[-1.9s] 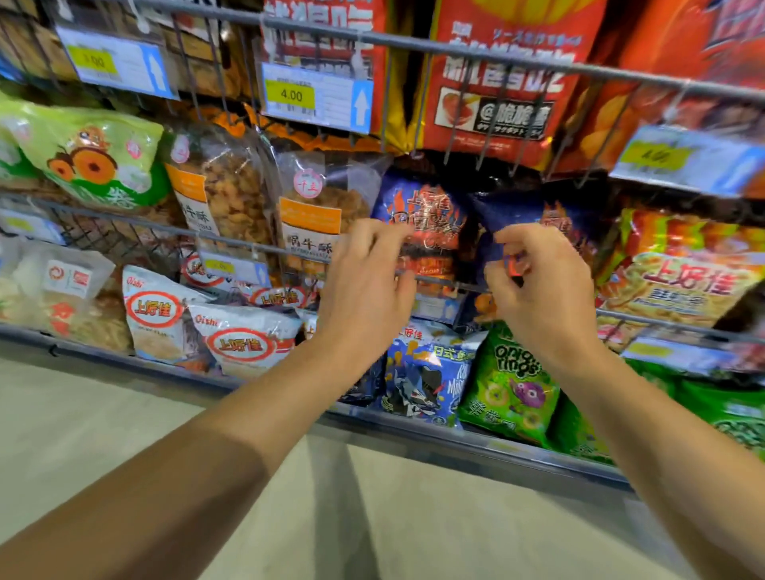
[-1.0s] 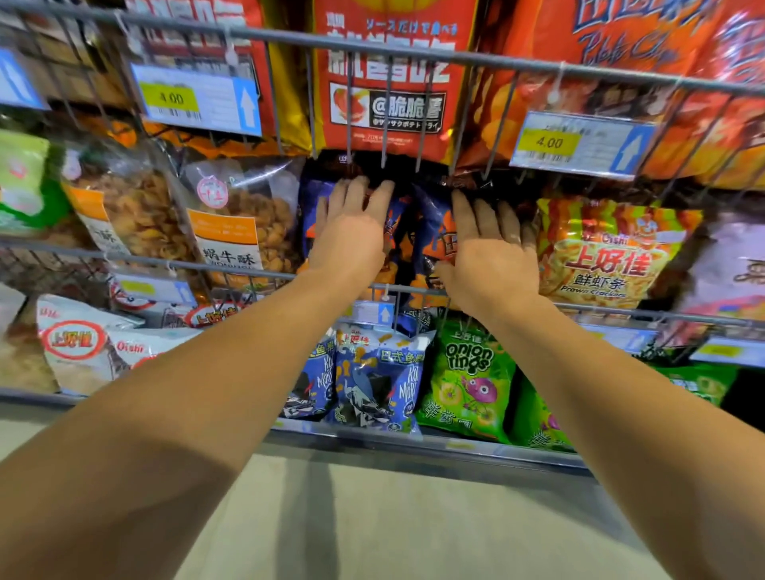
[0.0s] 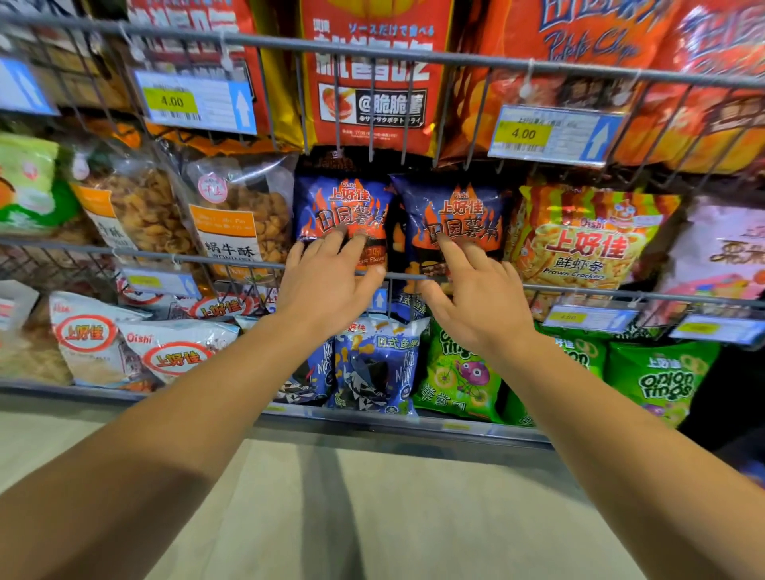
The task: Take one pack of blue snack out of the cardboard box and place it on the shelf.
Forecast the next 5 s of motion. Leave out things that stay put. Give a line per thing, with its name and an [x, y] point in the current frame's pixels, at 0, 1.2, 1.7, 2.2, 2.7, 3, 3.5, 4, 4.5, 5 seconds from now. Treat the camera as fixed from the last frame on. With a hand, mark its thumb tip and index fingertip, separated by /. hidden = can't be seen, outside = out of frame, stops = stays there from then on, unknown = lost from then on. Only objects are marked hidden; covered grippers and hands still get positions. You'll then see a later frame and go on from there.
small striped prawn cracker bag: [583, 249] [583, 249] [583, 249] [583, 249] [570, 242] [557, 246] [551, 251] [550, 253] [551, 267] [551, 267]
left hand: [379, 263]/[360, 232] [428, 252]/[433, 174] [415, 238]/[424, 176] [443, 239]/[442, 198] [569, 264]/[563, 208] [564, 267]/[552, 211] [613, 290]/[603, 232] [635, 283]/[616, 217] outside outside
right hand: [423, 274]/[442, 234] [448, 273]/[482, 208] [458, 280]/[482, 222] [459, 297]/[475, 242] [604, 248]/[638, 210] [600, 249]/[614, 218] [733, 296]/[737, 248] [735, 286]/[734, 244] outside outside

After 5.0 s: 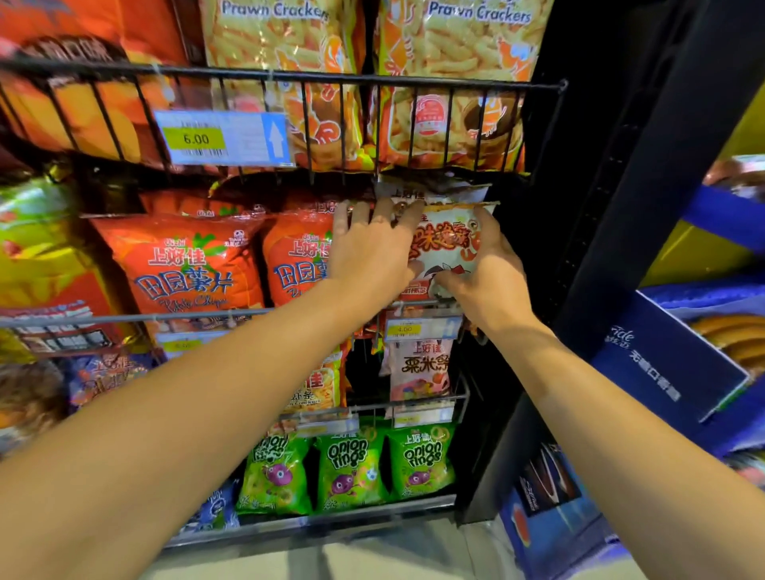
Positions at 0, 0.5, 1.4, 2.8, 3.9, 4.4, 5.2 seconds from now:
yellow and red fries snack bag: [42, 275] [42, 275] [42, 275] [42, 275] [42, 275] [42, 275] [85, 264]
left hand: [424, 258]/[415, 195] [409, 260]/[400, 202] [300, 282]/[282, 221] [325, 278]/[314, 234] [187, 282]/[146, 208] outside [12, 252]/[1, 203]
right hand: [441, 271]/[479, 207] [440, 276]/[474, 213] [323, 273]/[344, 205] [342, 282]/[336, 232] [214, 270]/[251, 225] [38, 291]/[51, 211] [40, 250]/[83, 194]

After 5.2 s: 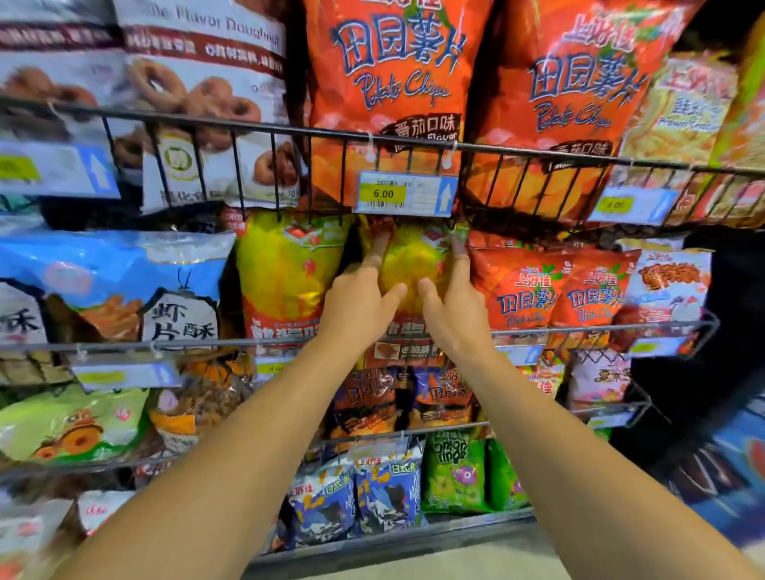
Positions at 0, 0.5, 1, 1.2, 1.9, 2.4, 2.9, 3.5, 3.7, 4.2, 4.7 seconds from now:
yellow and red fries snack bag: [287, 277] [287, 277] [297, 276] [307, 279] stops
light blue shrimp crisp bag: [143, 299] [143, 299] [143, 299] [143, 299] [143, 299] [143, 299] [131, 285] outside outside stops
left hand: [400, 278]/[374, 237] [385, 279]/[362, 224] [288, 296]/[248, 226] [308, 300]/[275, 228] [301, 299]/[261, 233] [106, 325]/[49, 256] [132, 293]/[91, 220] [87, 309]/[39, 222] outside outside outside
right hand: [425, 278]/[458, 235] [427, 286]/[453, 245] [300, 292]/[324, 227] [320, 291]/[345, 239] [315, 301]/[324, 252] [185, 318]/[199, 255] [193, 291]/[211, 230] [167, 310]/[198, 245] [87, 325]/[112, 260] outside outside

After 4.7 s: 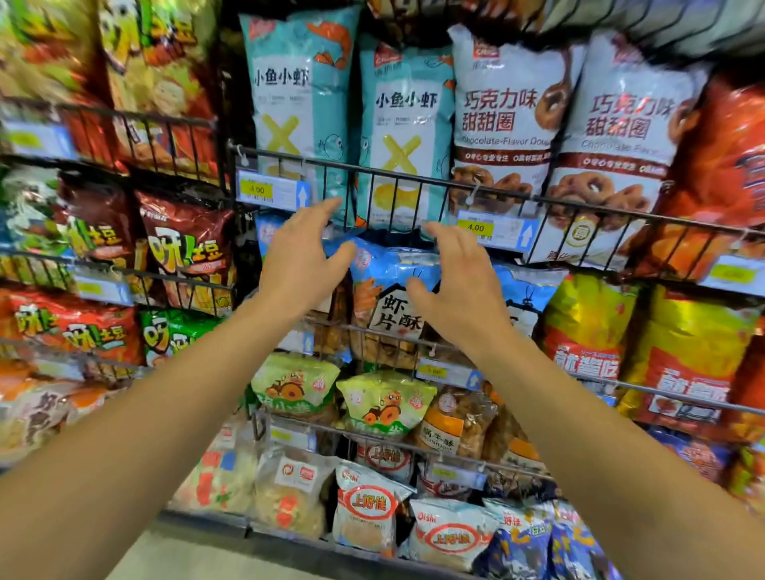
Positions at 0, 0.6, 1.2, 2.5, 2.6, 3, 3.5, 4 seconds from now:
teal fish and shrimp snack bag: [404, 134] [398, 129] [402, 134] [409, 145] [406, 148] [420, 130] [406, 133] [415, 141]
teal fish and shrimp snack bag: [299, 114] [304, 110] [311, 116] [321, 106] [321, 103] [309, 105] [307, 103] [300, 103]
left hand: [351, 238]/[335, 192] [318, 126]/[274, 36] [323, 125]/[290, 30] [331, 112]/outside [329, 105]/outside [322, 126]/[269, 18] [306, 93]/[259, 12] [424, 123]/[380, 44]
right hand: [410, 273]/[426, 220] [358, 141]/[390, 45] [389, 135]/[405, 66] [376, 130]/[411, 61] [386, 129]/[411, 66] [394, 120]/[423, 74] [393, 119]/[428, 46] [423, 149]/[458, 85]

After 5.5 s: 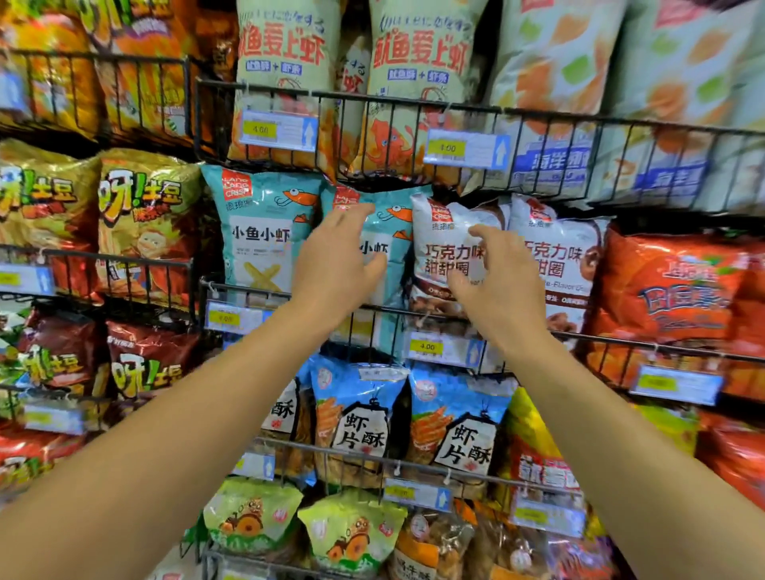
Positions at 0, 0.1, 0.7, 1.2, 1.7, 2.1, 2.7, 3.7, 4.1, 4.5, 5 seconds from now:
white chocolate doughnut snack bag: [556, 273] [556, 273] [537, 280] [550, 282] stops
large orange-red potato chip bag: [663, 305] [663, 305] [663, 305] [663, 305] [663, 305] [663, 305] [663, 305] [618, 295] [610, 308] [617, 308] [636, 306]
left hand: [379, 246]/[365, 198] [432, 256]/[419, 202] [500, 276]/[448, 210] [476, 281]/[438, 208] [485, 279]/[484, 212] [498, 289]/[485, 210] [494, 279]/[482, 212] [734, 326]/[739, 241] [716, 329]/[703, 255] [717, 325]/[712, 250] [743, 311]/[728, 242]
right hand: [452, 268]/[473, 227] [498, 276]/[527, 236] [507, 285]/[568, 223] [542, 291]/[587, 230] [535, 283]/[575, 229] [523, 284]/[556, 216] [521, 288]/[550, 218] outside outside outside outside

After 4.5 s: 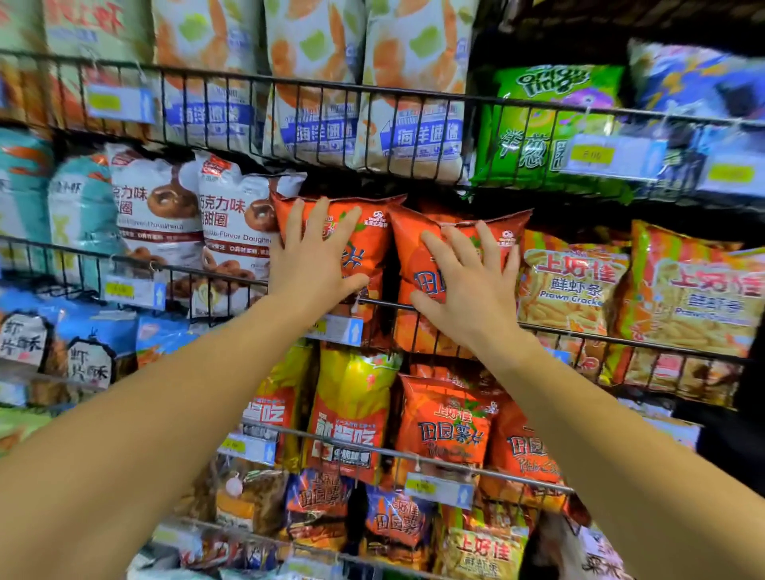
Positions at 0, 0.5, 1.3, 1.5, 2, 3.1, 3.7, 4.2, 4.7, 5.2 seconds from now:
large orange-red potato chip bag: [335, 263] [333, 258] [326, 258] [326, 258] [326, 258] [333, 257] [341, 251] [339, 248] [334, 223] [315, 181]
large orange-red potato chip bag: [454, 281] [457, 275] [448, 276] [448, 276] [448, 276] [459, 276] [454, 269] [448, 270] [444, 226] [409, 165]
large striped prawn cracker bag: [691, 311] [691, 311] [690, 313] [686, 313] [675, 312] [689, 311] [689, 311] [689, 311] [689, 311] hidden
left hand: [367, 273]/[352, 201] [376, 258]/[356, 192] [590, 302]/[603, 243] [594, 303]/[596, 246] [602, 305]/[593, 247] [376, 267]/[357, 213] [365, 267]/[355, 200] [365, 256]/[356, 195] [353, 257]/[358, 226] [137, 212]/[141, 171]
right hand: [414, 293]/[429, 234] [417, 260]/[439, 211] [668, 310]/[724, 264] [652, 303]/[703, 251] [659, 304]/[686, 253] [463, 288]/[496, 231] [428, 262]/[448, 214] [435, 253]/[460, 203] [427, 257]/[450, 232] [215, 216]/[249, 182]

